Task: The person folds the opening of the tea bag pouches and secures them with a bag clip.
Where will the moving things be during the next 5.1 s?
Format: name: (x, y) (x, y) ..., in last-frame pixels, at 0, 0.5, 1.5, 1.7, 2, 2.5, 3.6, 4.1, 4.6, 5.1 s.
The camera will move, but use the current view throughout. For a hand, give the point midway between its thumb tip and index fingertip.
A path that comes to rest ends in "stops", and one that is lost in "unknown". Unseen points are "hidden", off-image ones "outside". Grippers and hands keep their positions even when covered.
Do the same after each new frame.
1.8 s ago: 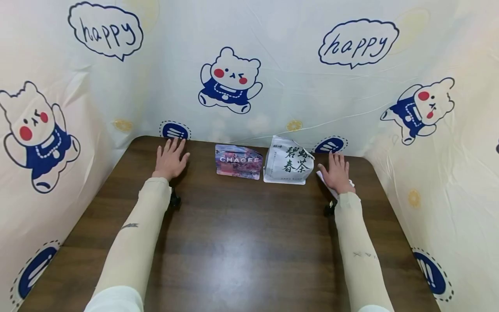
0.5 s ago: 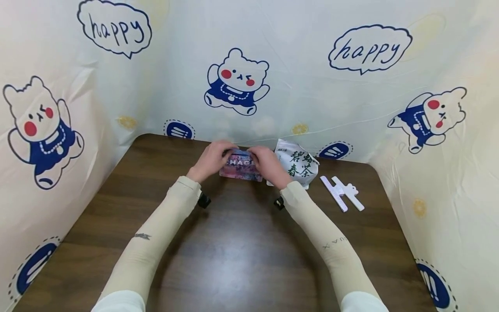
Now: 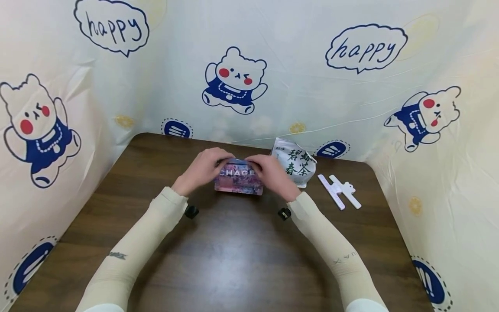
pink and purple CHAGEE tea pouch: (238, 177) (239, 188) (245, 191) stops
left hand: (225, 160) (225, 175) (241, 177) (242, 178) (249, 180) (250, 180) (250, 182) (249, 182) (238, 180) (234, 178)
right hand: (239, 162) (244, 180) (248, 181) (251, 182) stops

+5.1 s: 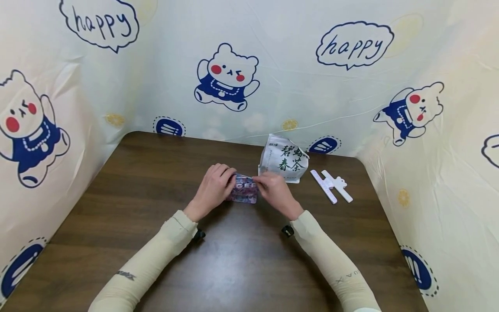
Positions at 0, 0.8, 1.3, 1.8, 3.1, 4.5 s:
right hand: (246, 182) (243, 184) (237, 181) stops

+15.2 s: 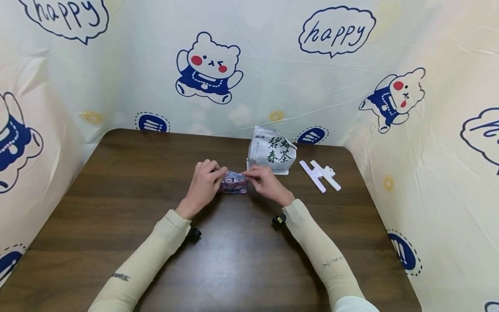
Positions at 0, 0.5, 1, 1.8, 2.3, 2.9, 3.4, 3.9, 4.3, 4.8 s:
light purple bag clip: (313, 176) (313, 176) (313, 176) (313, 176) (312, 178) (305, 182) (283, 181) (261, 177) (258, 176) (257, 175)
right hand: (237, 177) (244, 176) (296, 167) (311, 170) (309, 172) (299, 177) (278, 177) (260, 175) (256, 175) (256, 174)

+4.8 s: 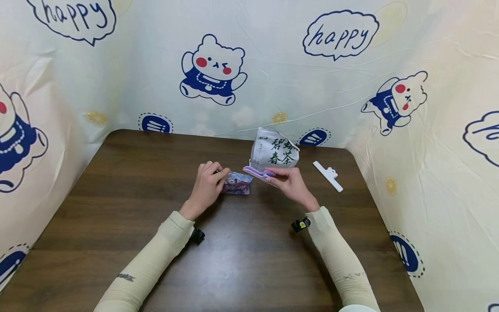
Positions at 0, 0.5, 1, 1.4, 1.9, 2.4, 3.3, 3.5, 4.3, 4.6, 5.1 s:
light purple bag clip: (262, 176) (263, 180) (260, 181) (251, 179) (246, 177) (245, 176) (240, 172) (240, 172) (238, 171) (235, 170) (232, 169)
left hand: (222, 173) (223, 173) (223, 174) (223, 175) (223, 174) (222, 172) (218, 169) (217, 171) (216, 168) (213, 167) (211, 166)
right hand: (259, 175) (261, 178) (256, 179) (250, 178) (245, 175) (243, 174) (240, 171) (240, 171) (236, 169) (231, 168) (231, 167)

